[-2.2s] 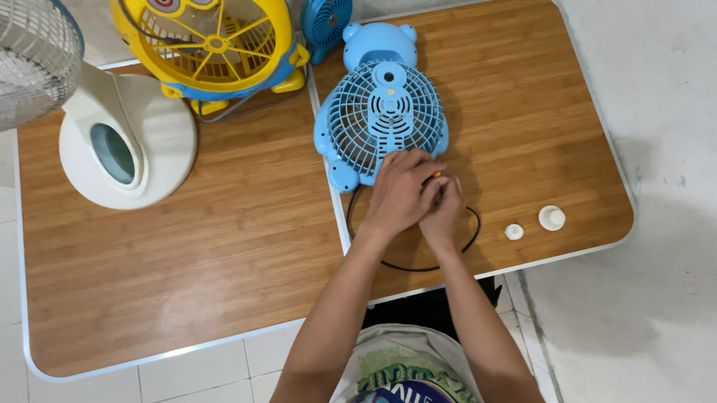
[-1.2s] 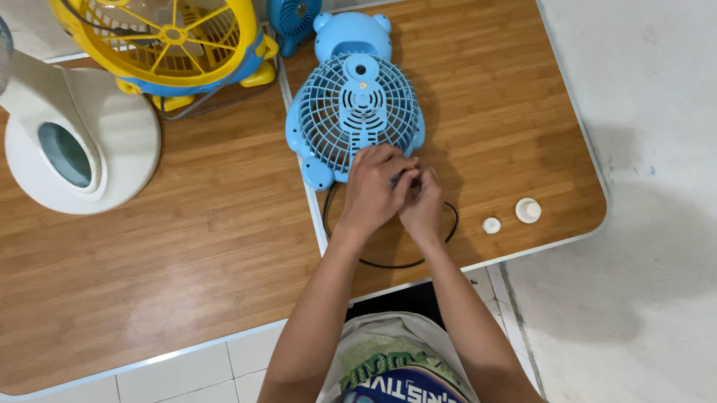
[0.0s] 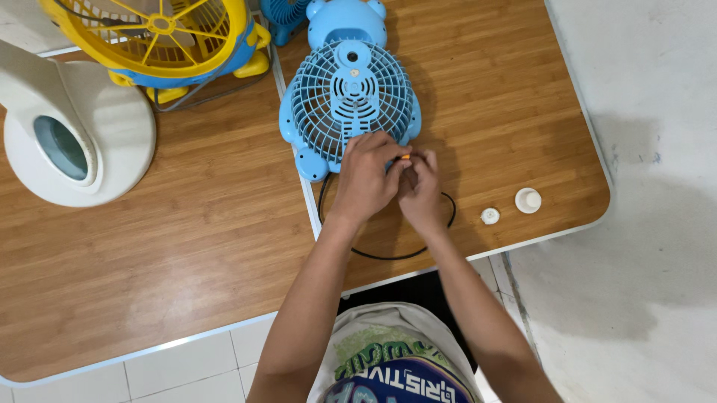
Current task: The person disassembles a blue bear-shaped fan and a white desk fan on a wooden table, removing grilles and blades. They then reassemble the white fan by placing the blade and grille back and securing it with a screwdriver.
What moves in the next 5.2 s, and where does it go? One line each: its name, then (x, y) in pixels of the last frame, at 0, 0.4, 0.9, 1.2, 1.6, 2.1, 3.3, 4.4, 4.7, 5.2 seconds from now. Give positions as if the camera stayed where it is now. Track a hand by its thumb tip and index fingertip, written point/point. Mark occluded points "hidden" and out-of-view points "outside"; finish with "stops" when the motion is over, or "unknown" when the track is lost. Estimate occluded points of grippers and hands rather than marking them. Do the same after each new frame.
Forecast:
black and orange screwdriver: (402, 159) (404, 160) (400, 159) (400, 161) (399, 160) (400, 161) (404, 159) (400, 162) (402, 163) (439, 144)
left hand: (405, 162)/(408, 151) (404, 167)/(412, 154) (409, 164)/(408, 155) (408, 164)/(406, 155) (413, 165)/(402, 155) (405, 169)/(409, 159) (411, 166)/(406, 151) (412, 170)/(405, 152) (409, 175)/(401, 162) (445, 155)/(440, 137)
right hand: (399, 169)/(399, 156) (407, 169)/(397, 156) (399, 169)/(398, 156) (400, 173)/(393, 159) (396, 171)/(401, 163) (398, 173)/(390, 163) (398, 167)/(399, 152) (394, 170)/(401, 166) (393, 171)/(400, 166) (448, 172)/(453, 161)

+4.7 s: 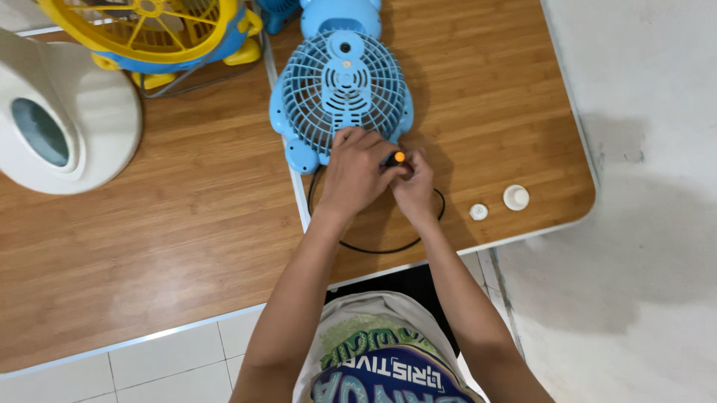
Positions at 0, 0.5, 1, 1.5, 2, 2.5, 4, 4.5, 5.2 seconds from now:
blue bear-shaped fan: (342, 84) (344, 82) (344, 82) (344, 82) (344, 82) (344, 82) (344, 82) (344, 89) (347, 130)
black and orange screwdriver: (395, 159) (433, 140) (475, 182) (468, 166) (412, 159) (332, 161) (298, 97) (303, 51) (307, 111)
small white knob: (478, 212) (490, 207) (500, 202) (492, 179) (437, 158) (350, 155) (333, 82) (350, 46) (334, 81)
left hand: (402, 171)/(395, 157) (439, 152)/(435, 134) (479, 192)/(469, 180) (470, 182)/(469, 158) (430, 177)/(425, 148) (358, 170)/(349, 142) (322, 96)/(316, 75) (315, 55)/(307, 34) (323, 116)/(300, 95)
right hand: (387, 167)/(394, 162) (442, 170)/(447, 158) (488, 211)/(491, 189) (489, 178)/(482, 165) (448, 151)/(429, 140) (372, 149)/(363, 140) (365, 93)/(350, 76) (367, 62)/(365, 43) (344, 101)/(345, 73)

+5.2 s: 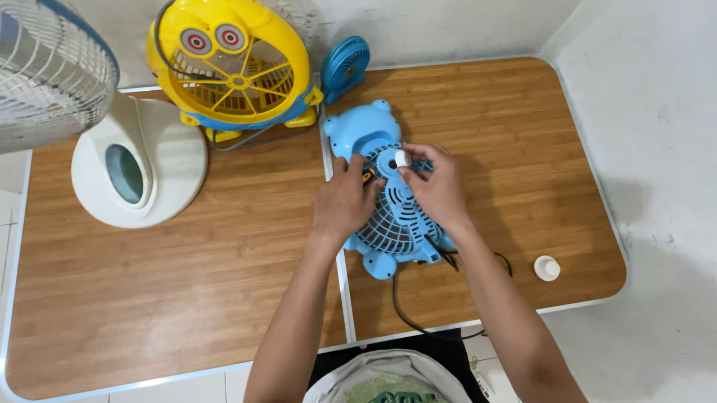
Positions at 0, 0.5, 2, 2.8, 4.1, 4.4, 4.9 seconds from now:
blue bear-shaped fan: (389, 190) (394, 203) stops
black and orange screwdriver: (367, 176) (371, 197) (379, 178) (376, 179) (377, 185) stops
small white knob: (402, 158) (401, 174) (400, 183) stops
left hand: (382, 181)/(362, 162) (389, 203)/(367, 185) (399, 180)/(386, 180) (399, 183)/(385, 178) (394, 190)/(396, 176) (392, 191)/(387, 182) (398, 193)/(397, 171)
right hand: (400, 170)/(404, 148) (402, 185)/(398, 165) (400, 193)/(400, 176) (399, 189)/(400, 175) (400, 195)/(404, 180) (400, 197)/(396, 179) (408, 194)/(407, 166)

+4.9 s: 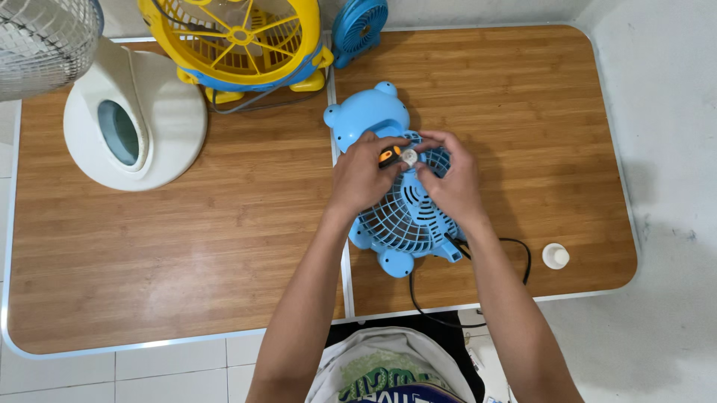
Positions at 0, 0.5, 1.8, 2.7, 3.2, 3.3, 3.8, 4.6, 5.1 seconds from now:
blue bear-shaped fan: (399, 182) (401, 184) (403, 182) (403, 184) (404, 187) (403, 187) (415, 158) (458, 90) (455, 89)
black and orange screwdriver: (389, 156) (395, 157) (381, 157) (352, 171) (345, 194) (342, 193) (343, 153) (379, 133) (385, 137)
small white knob: (409, 157) (410, 157) (408, 157) (405, 156) (405, 156) (405, 156) (422, 160) (408, 133) (401, 126)
left hand: (408, 165)/(409, 141) (409, 164)/(408, 150) (392, 161)/(389, 144) (371, 163)/(355, 155) (379, 191)/(340, 179) (377, 192)/(338, 181) (386, 177)/(354, 128) (404, 127)/(384, 132) (409, 135)/(395, 136)
right hand: (419, 168)/(420, 136) (423, 162)/(420, 152) (405, 166)/(409, 149) (445, 142)/(447, 139) (438, 155)/(448, 140) (436, 154)/(443, 140) (465, 186)/(469, 115) (431, 161)/(522, 101) (424, 161)/(516, 104)

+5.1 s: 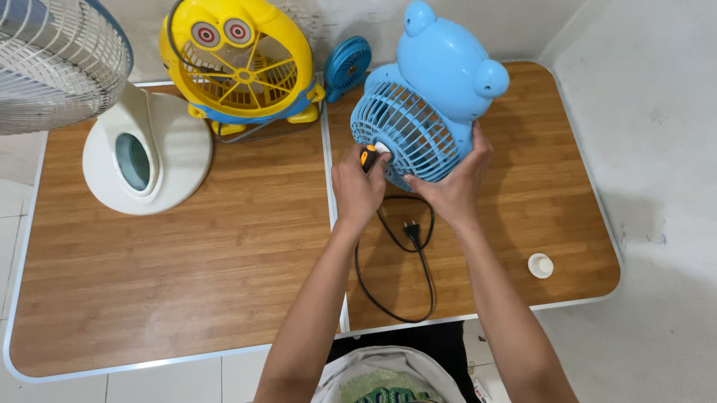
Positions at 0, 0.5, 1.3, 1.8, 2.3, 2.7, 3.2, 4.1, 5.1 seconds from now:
blue bear-shaped fan: (423, 114) (465, 167) (448, 188) (432, 202) (420, 203) (446, 225) (564, 194) outside outside
black and orange screwdriver: (367, 157) (369, 170) (355, 170) (344, 193) (328, 186) (335, 194) (387, 182) (495, 95) (531, 49)
small white knob: (382, 149) (373, 145) (379, 112) hidden hidden hidden hidden hidden hidden
left hand: (388, 153)/(376, 156) (392, 167)/(378, 167) (377, 161)/(364, 138) (371, 197)/(348, 161) (345, 185)/(329, 151) (350, 191)/(330, 159) (401, 182)/(386, 153) (506, 101)/(496, 73) (543, 57)/(532, 35)
right hand: (405, 178)/(476, 125) (439, 181)/(464, 167) (383, 197)/(401, 184) (453, 166)/(479, 136) (447, 177)/(463, 145) (455, 185)/(472, 159) (504, 176)/(522, 151) (560, 113)/(637, 74) (590, 75)/(668, 30)

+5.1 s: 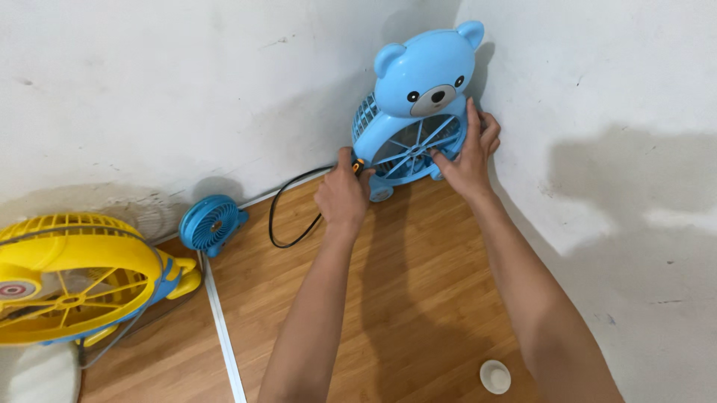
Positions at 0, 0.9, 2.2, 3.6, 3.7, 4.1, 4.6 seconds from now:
black and orange screwdriver: (356, 166) (224, 350) outside outside outside outside outside
white desk fan with blue-rimmed grille: (34, 378) (34, 378) outside outside outside outside outside
left hand: (372, 168)/(350, 153) (245, 339)/(220, 318) unknown
right hand: (434, 152)/(473, 99) (248, 300)/(240, 262) outside outside outside outside outside

